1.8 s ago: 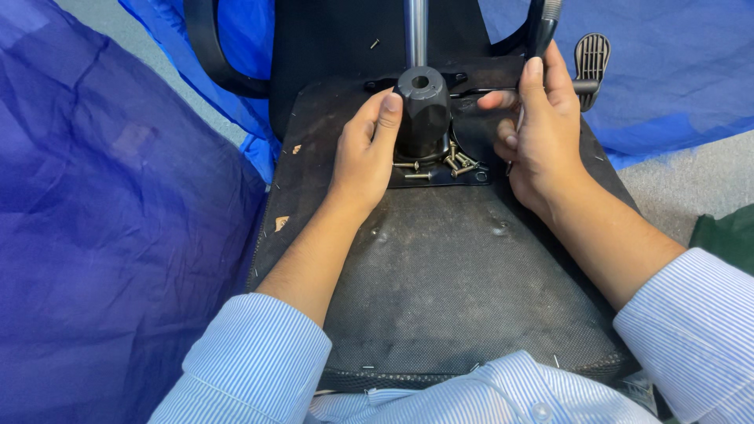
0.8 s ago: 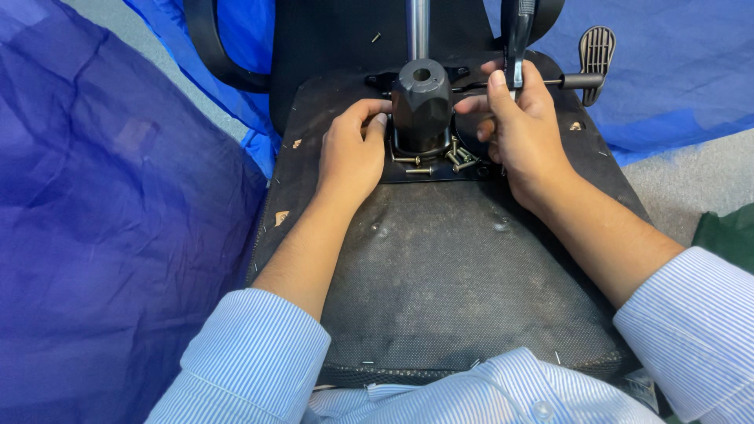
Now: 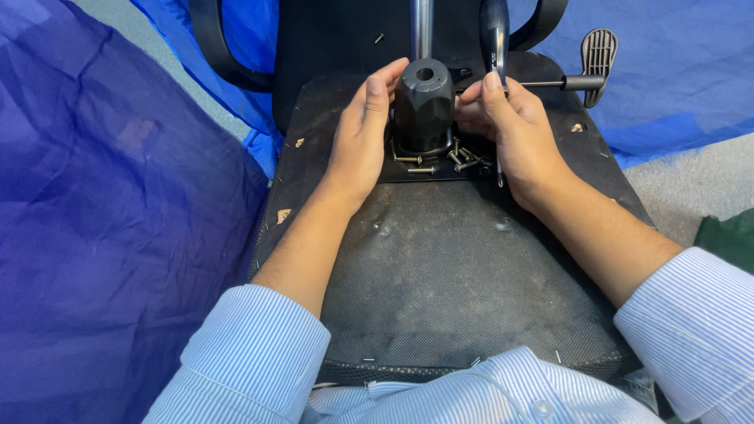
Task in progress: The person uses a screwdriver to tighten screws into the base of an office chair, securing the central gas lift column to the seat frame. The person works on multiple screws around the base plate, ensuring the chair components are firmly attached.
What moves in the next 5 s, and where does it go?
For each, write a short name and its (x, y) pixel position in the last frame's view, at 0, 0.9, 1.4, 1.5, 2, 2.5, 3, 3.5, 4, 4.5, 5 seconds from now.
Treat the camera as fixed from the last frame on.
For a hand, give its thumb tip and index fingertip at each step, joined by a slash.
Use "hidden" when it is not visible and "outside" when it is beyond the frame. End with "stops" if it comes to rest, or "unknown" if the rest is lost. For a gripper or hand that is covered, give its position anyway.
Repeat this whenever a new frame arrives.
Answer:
black-handled screwdriver: (498, 73) (514, 68) (512, 80) (505, 86) (502, 90) (505, 91) (507, 89) (513, 95) (511, 97) (561, 67) (560, 59)
chair mounting plate with gas lift column: (423, 111) (430, 111) (431, 116) (431, 116) (436, 128) (438, 134) (436, 135) (441, 137) (436, 145) (435, 152) (436, 157)
left hand: (377, 81)/(406, 63) (458, 137)/(427, 79) (456, 141)/(428, 88) (457, 142)/(428, 90) (460, 154)/(431, 99) (345, 77)/(384, 85) (370, 83)/(398, 81) (396, 59)/(394, 64) (427, 65)/(448, 87) (430, 65)/(452, 89) (430, 69)/(453, 94)
right hand: (492, 74)/(463, 101) (522, 60)/(481, 93) (510, 76)/(458, 86) (503, 88)/(455, 78) (501, 86)/(451, 97) (503, 87)/(455, 96) (507, 86)/(456, 97) (512, 88)/(463, 99) (514, 93)/(459, 108) (549, 68)/(517, 95) (538, 67)/(532, 82)

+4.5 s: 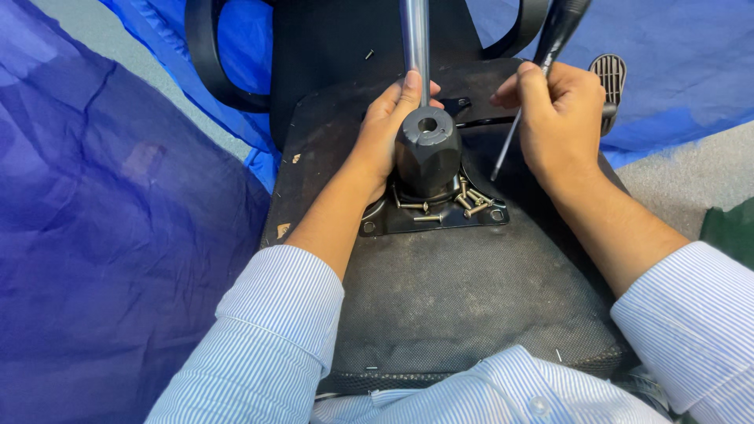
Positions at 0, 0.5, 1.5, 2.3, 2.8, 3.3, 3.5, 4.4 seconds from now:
black-handled screwdriver: (542, 65) (541, 56) (506, 108) (504, 154) (502, 147) (499, 146) (500, 146) (504, 151)
right hand: (530, 67)/(502, 95) (520, 66)/(515, 82) (487, 175)/(508, 147) (492, 217)/(496, 187) (497, 208)/(504, 182) (494, 211)/(501, 181) (498, 210)/(496, 177) (492, 213)/(508, 182)

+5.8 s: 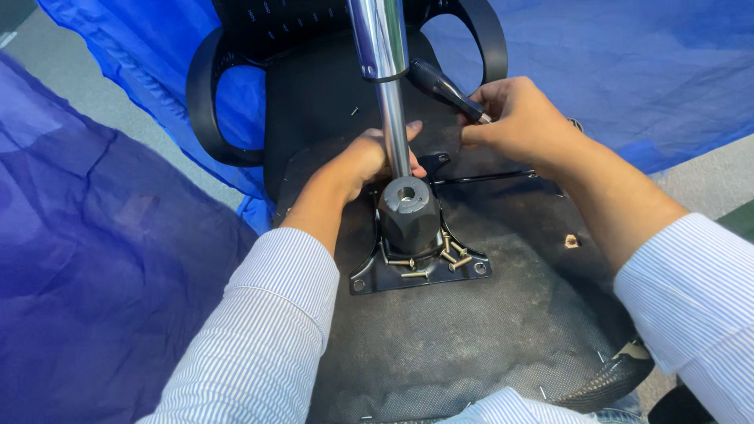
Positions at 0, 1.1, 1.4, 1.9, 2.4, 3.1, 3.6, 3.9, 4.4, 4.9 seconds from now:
black-handled screwdriver: (462, 104) (467, 101) (468, 98) (465, 102) (459, 109) (449, 120) (449, 118) (450, 116) (448, 117) (474, 68)
left hand: (417, 123)/(413, 163) (435, 167)/(430, 165) (425, 156)/(417, 162) (422, 156)/(420, 152) (412, 162)/(436, 143) (437, 165)/(432, 152) stops
right hand: (458, 138)/(462, 129) (456, 127)/(464, 119) (457, 126)/(464, 117) (453, 125)/(461, 119) (444, 135)/(457, 126) (436, 147)/(453, 139) (439, 144)/(452, 138) (443, 143)/(452, 134) (439, 143)/(447, 134) (466, 56)/(458, 84)

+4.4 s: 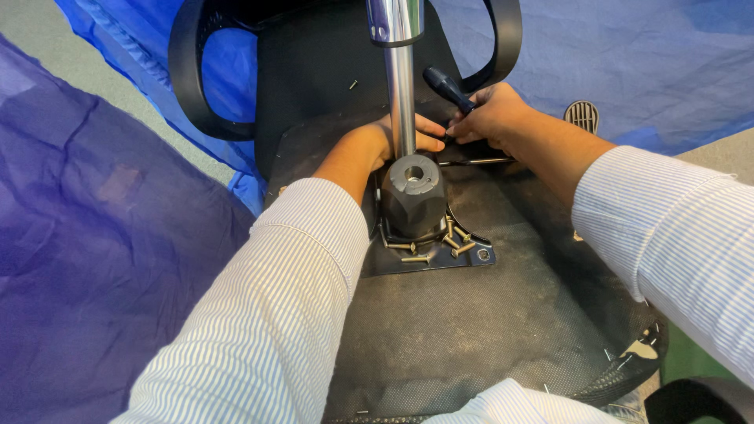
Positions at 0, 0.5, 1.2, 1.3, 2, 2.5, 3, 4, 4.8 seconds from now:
black-handled screwdriver: (459, 100) (494, 47) (512, 42) (512, 41) (502, 57) (512, 55) (511, 62) (494, 66) (479, 72)
chair mounting plate with gas lift column: (415, 200) (414, 200) (413, 201) (413, 200) (415, 210) (416, 212) (414, 217) stops
brass-colored screw: (449, 133) (449, 134) (449, 134) (449, 134) (452, 142) (454, 143) (450, 145) (451, 148) (446, 151)
right hand: (449, 127)/(456, 118) (486, 34)/(474, 64) (497, 34)/(494, 47) (498, 30)/(491, 51) (483, 58)/(483, 67) (497, 48)/(492, 67) (499, 54)/(495, 60) (476, 67)/(477, 75) (475, 53)/(472, 69)

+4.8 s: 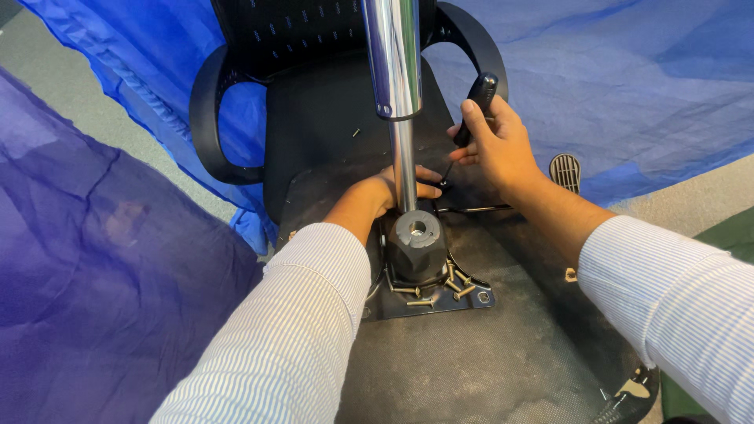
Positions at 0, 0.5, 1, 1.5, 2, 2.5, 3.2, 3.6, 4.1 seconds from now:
black-handled screwdriver: (471, 118) (462, 119) (462, 119) (463, 126) (462, 127) (464, 129) (463, 134) (466, 131) (462, 128)
right hand: (467, 103)/(465, 114) (468, 97)/(458, 110) (449, 118)/(463, 106) (449, 120)/(468, 109) (450, 111)/(470, 104) (453, 110)/(472, 101) (456, 109)/(464, 86) (457, 101)/(473, 97) (448, 112)/(474, 101)

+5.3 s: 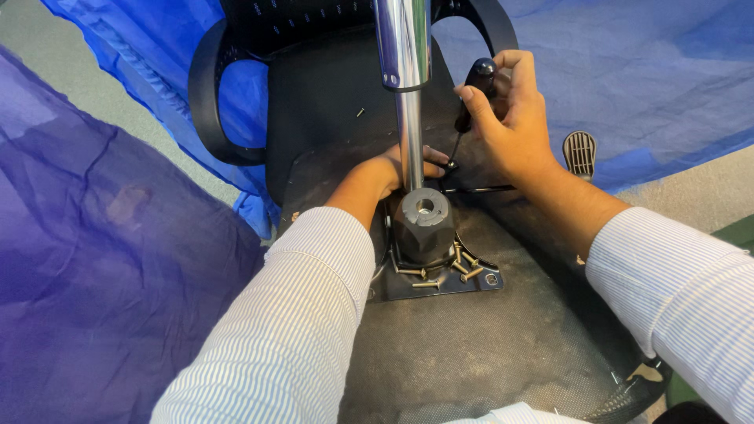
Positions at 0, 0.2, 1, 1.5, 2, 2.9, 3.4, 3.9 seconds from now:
right hand: (464, 93)/(489, 69) (471, 88)/(484, 40) (476, 89)/(482, 78) (470, 93)/(491, 79) (467, 93)/(477, 76) (467, 102)/(478, 64) (475, 108)/(470, 80) (454, 109)/(469, 77)

